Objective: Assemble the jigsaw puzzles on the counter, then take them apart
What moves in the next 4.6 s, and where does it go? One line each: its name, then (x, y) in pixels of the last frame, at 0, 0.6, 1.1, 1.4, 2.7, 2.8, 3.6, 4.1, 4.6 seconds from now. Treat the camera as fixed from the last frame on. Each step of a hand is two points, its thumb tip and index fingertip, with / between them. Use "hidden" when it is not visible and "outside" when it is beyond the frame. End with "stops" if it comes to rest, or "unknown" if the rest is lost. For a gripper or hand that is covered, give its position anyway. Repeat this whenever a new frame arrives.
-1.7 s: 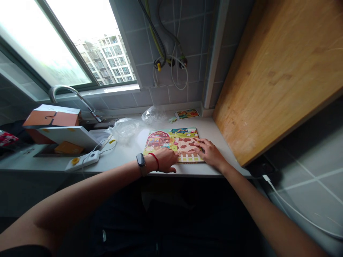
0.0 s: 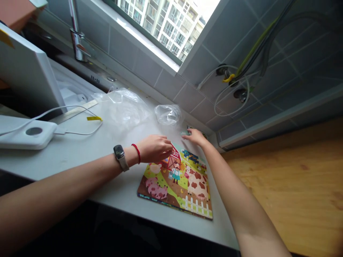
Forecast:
pale green puzzle piece: (184, 134) (185, 135) (190, 142) (196, 152) (194, 153) (193, 154) (189, 152) (188, 153) (187, 154)
left hand: (172, 151)/(166, 155) (176, 167)/(170, 167) (179, 188)/(173, 187) (184, 192)/(179, 189) (183, 169)/(181, 165) (183, 170)/(181, 165) (184, 169)/(181, 166) (182, 169)/(185, 162) (183, 168)/(186, 162)
right hand: (182, 137)/(185, 131) (182, 139)/(185, 133) (187, 141)/(189, 141) (193, 154)/(193, 148) (195, 154)/(196, 149) (196, 154)/(195, 149) (193, 154)/(191, 149) (192, 155)/(188, 148) (191, 156)/(187, 150)

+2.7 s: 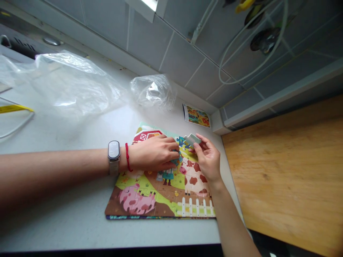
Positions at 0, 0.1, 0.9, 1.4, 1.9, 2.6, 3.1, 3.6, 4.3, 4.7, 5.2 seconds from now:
pale green puzzle piece: (192, 140) (190, 141) (186, 140) (184, 141) (183, 141) (187, 153) (184, 150) (180, 148) (184, 150) (186, 145) (200, 140)
left hand: (178, 166)/(175, 159) (177, 166)/(175, 160) (178, 166)/(175, 160) (176, 164)/(181, 154) (177, 164)/(181, 153) (180, 163)/(182, 150) (175, 160)/(184, 152) (173, 151)/(181, 143) (177, 159)/(177, 160) (178, 158)/(187, 156) (176, 154)/(171, 154)
right hand: (194, 143)/(195, 134) (194, 142)/(193, 135) (190, 142)/(188, 135) (189, 144)/(184, 135) (189, 145)/(182, 137) (178, 159)/(178, 148) (181, 155)/(180, 147) (187, 155)/(187, 155) (186, 157)/(182, 147) (190, 152)/(189, 140) (204, 144)/(207, 137)

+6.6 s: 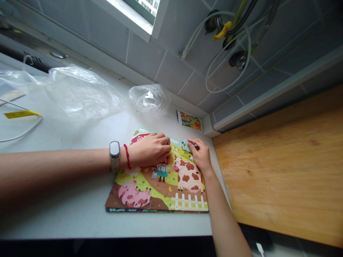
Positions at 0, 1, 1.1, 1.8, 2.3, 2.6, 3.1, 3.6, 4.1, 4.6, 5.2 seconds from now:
farm jigsaw puzzle: (161, 175) (161, 175) (161, 175) (161, 175) (161, 175) (161, 175) (169, 173) (166, 168) (163, 165) (161, 166) (150, 162)
left hand: (170, 153)/(165, 154) (170, 153)/(165, 154) (170, 154)/(165, 154) (170, 154)/(166, 154) (156, 167)/(164, 155) (113, 180)/(126, 151) (108, 182)/(121, 162) (108, 188)/(120, 163) (108, 195)/(119, 166) (108, 199)/(115, 175) (94, 177)/(95, 169)
right hand: (189, 142)/(186, 140) (186, 144)/(184, 141) (186, 145)/(184, 141) (186, 143)/(185, 142) (198, 163)/(196, 154) (211, 197)/(213, 190) (201, 200)/(206, 202) (195, 201)/(200, 193) (192, 184)/(198, 182) (193, 175)/(198, 181) (188, 172)/(189, 179)

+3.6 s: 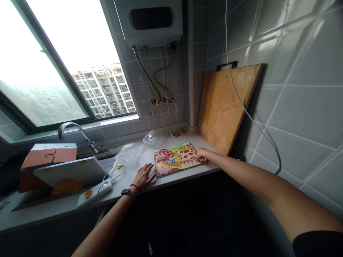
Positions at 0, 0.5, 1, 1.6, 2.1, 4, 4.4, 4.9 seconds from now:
farm jigsaw puzzle: (176, 159) (174, 160) (174, 161) (168, 162) (163, 161) (158, 166) stops
left hand: (155, 174)/(154, 165) (156, 176)/(155, 166) (156, 175)/(155, 169) (148, 168)/(147, 170) (148, 169)/(147, 167) (160, 179)/(154, 166) unknown
right hand: (194, 163)/(198, 159) (188, 156)/(195, 156) (187, 153)/(195, 155) (183, 153)/(189, 157) (178, 154)/(184, 158) (169, 151)/(173, 152) (167, 154)/(170, 154) (166, 152)/(168, 154)

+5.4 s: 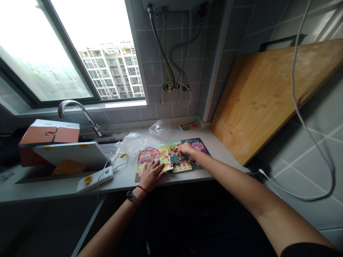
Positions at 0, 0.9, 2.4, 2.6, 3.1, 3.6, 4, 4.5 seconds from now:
farm jigsaw puzzle: (161, 160) (160, 158) (148, 170) stops
bunch of farm puzzle pieces: (180, 152) (179, 157) (174, 142) (175, 141) (180, 139) (181, 138) stops
right hand: (175, 146)/(176, 146) (182, 165)/(180, 151) (172, 139)/(171, 137) (176, 141)/(174, 136) (180, 136)/(178, 135) (181, 136)/(179, 136) (183, 136)/(183, 135) (184, 136)/(184, 133)

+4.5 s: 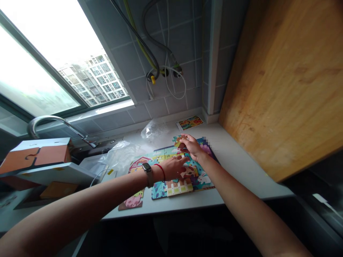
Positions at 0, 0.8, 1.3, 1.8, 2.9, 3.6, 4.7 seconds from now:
bunch of farm puzzle pieces: (180, 143) (180, 142) (181, 144) (172, 145) (178, 143) (177, 151) (175, 155)
left hand: (180, 178)/(188, 160) (189, 178)/(190, 175) (183, 164)/(188, 165) (173, 144)/(168, 140) (160, 181)/(163, 163) (152, 171)/(157, 147) (153, 168)/(154, 157)
right hand: (180, 140)/(181, 135) (180, 140)/(181, 136) (179, 141)/(182, 137) (175, 139)/(176, 140) (179, 138)/(180, 136) (174, 147)/(174, 145) (171, 156)/(172, 145)

